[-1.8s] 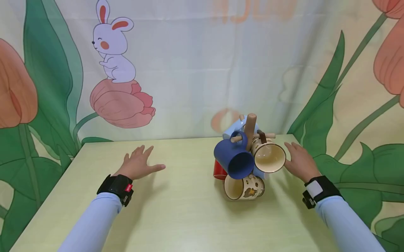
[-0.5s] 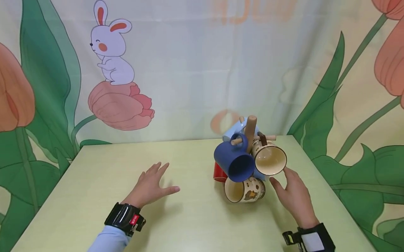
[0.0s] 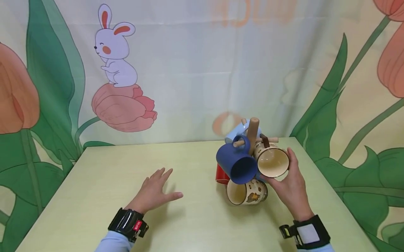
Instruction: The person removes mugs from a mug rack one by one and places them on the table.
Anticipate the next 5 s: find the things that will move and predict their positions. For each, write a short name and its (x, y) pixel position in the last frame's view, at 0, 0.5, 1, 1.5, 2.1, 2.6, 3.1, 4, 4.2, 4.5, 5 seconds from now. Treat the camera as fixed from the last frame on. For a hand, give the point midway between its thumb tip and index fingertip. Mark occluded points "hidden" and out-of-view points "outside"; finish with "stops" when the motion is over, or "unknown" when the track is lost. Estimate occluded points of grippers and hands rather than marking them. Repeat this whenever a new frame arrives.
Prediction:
cream patterned mug with brown handle: (271, 160) (272, 160) (283, 159) (296, 156) (280, 158) (236, 165) (202, 175) (190, 193) (184, 186) (170, 175) (151, 168)
left hand: (175, 175) (174, 176) (174, 178) (176, 178) (177, 176) (178, 167) (178, 161) (176, 183) (170, 177) (161, 170) (146, 166)
right hand: (263, 158) (261, 158) (270, 157) (280, 154) (268, 157) (226, 160) (196, 171) (191, 177) (194, 171) (195, 176) (196, 181)

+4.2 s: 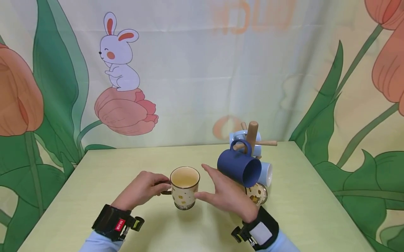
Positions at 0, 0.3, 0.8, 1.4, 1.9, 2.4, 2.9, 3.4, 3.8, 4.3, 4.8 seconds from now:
cream patterned mug with brown handle: (184, 188) (171, 177) (152, 170) (137, 168) (129, 170) (126, 170) stops
left hand: (171, 180) (161, 173) (147, 168) (136, 170) (129, 172) (126, 172) (129, 156) (160, 144) (185, 140) (216, 142) (228, 149)
right hand: (194, 173) (195, 178) (197, 183) (197, 197) (195, 200) (194, 201) (192, 194) (198, 165) (230, 135) (253, 135) (254, 139)

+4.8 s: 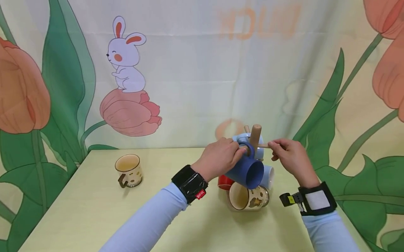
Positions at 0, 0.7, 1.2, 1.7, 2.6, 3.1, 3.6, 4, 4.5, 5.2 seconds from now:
dark blue mug: (247, 171) (253, 169) (252, 169) (249, 169) (242, 166) (242, 164) (248, 163) (249, 163) (256, 163) (257, 162)
wooden mug rack: (254, 143) (256, 140) (256, 141) (255, 141) (256, 136) stops
left hand: (231, 151) (240, 152) (239, 153) (229, 136) (238, 126) (236, 127) (233, 128) (232, 128) (231, 130) (230, 131)
right hand: (257, 142) (257, 136) (259, 138) (255, 140) (240, 149) (243, 148) (246, 149) (249, 148) (254, 146) (255, 144)

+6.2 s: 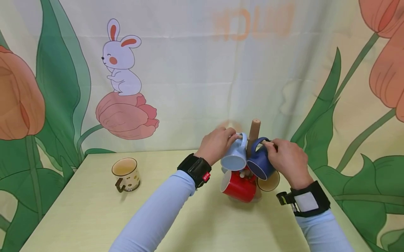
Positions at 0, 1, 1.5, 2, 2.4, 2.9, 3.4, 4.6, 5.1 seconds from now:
dark blue mug: (260, 162) (264, 160) (267, 159) (267, 157) (267, 157) (271, 156) (282, 156) (229, 163) (204, 179)
left hand: (229, 137) (229, 139) (201, 151) (186, 178) (183, 184) (181, 188) stops
right hand: (256, 144) (260, 142) (270, 149) (261, 152) (260, 150) (266, 150) (276, 149) (226, 154) (203, 170)

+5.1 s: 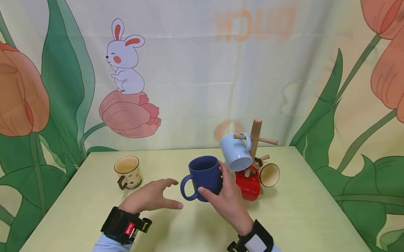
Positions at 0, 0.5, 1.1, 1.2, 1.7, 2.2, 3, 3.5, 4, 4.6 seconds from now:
dark blue mug: (205, 178) (198, 185) (197, 183) (192, 181) (175, 171) (161, 170) (154, 171) stops
left hand: (179, 186) (183, 189) (183, 184) (179, 183) (167, 174) (156, 172) (151, 173) (152, 163) (190, 147) (230, 137)
right hand: (204, 168) (197, 177) (199, 177) (200, 177) (205, 185) (203, 191) (204, 194) (209, 189) (239, 166) (258, 139)

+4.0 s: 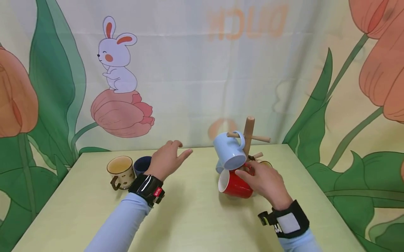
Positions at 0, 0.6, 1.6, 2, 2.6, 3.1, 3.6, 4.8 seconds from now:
wooden mug rack: (247, 137) (248, 138) (245, 134) (245, 132) stops
left hand: (184, 147) (224, 136) (226, 135) (227, 137) (229, 140) (209, 133) (206, 135) (225, 123)
right hand: (232, 164) (251, 137) (249, 132) (248, 129) (251, 126) (233, 139) (230, 141) (233, 143)

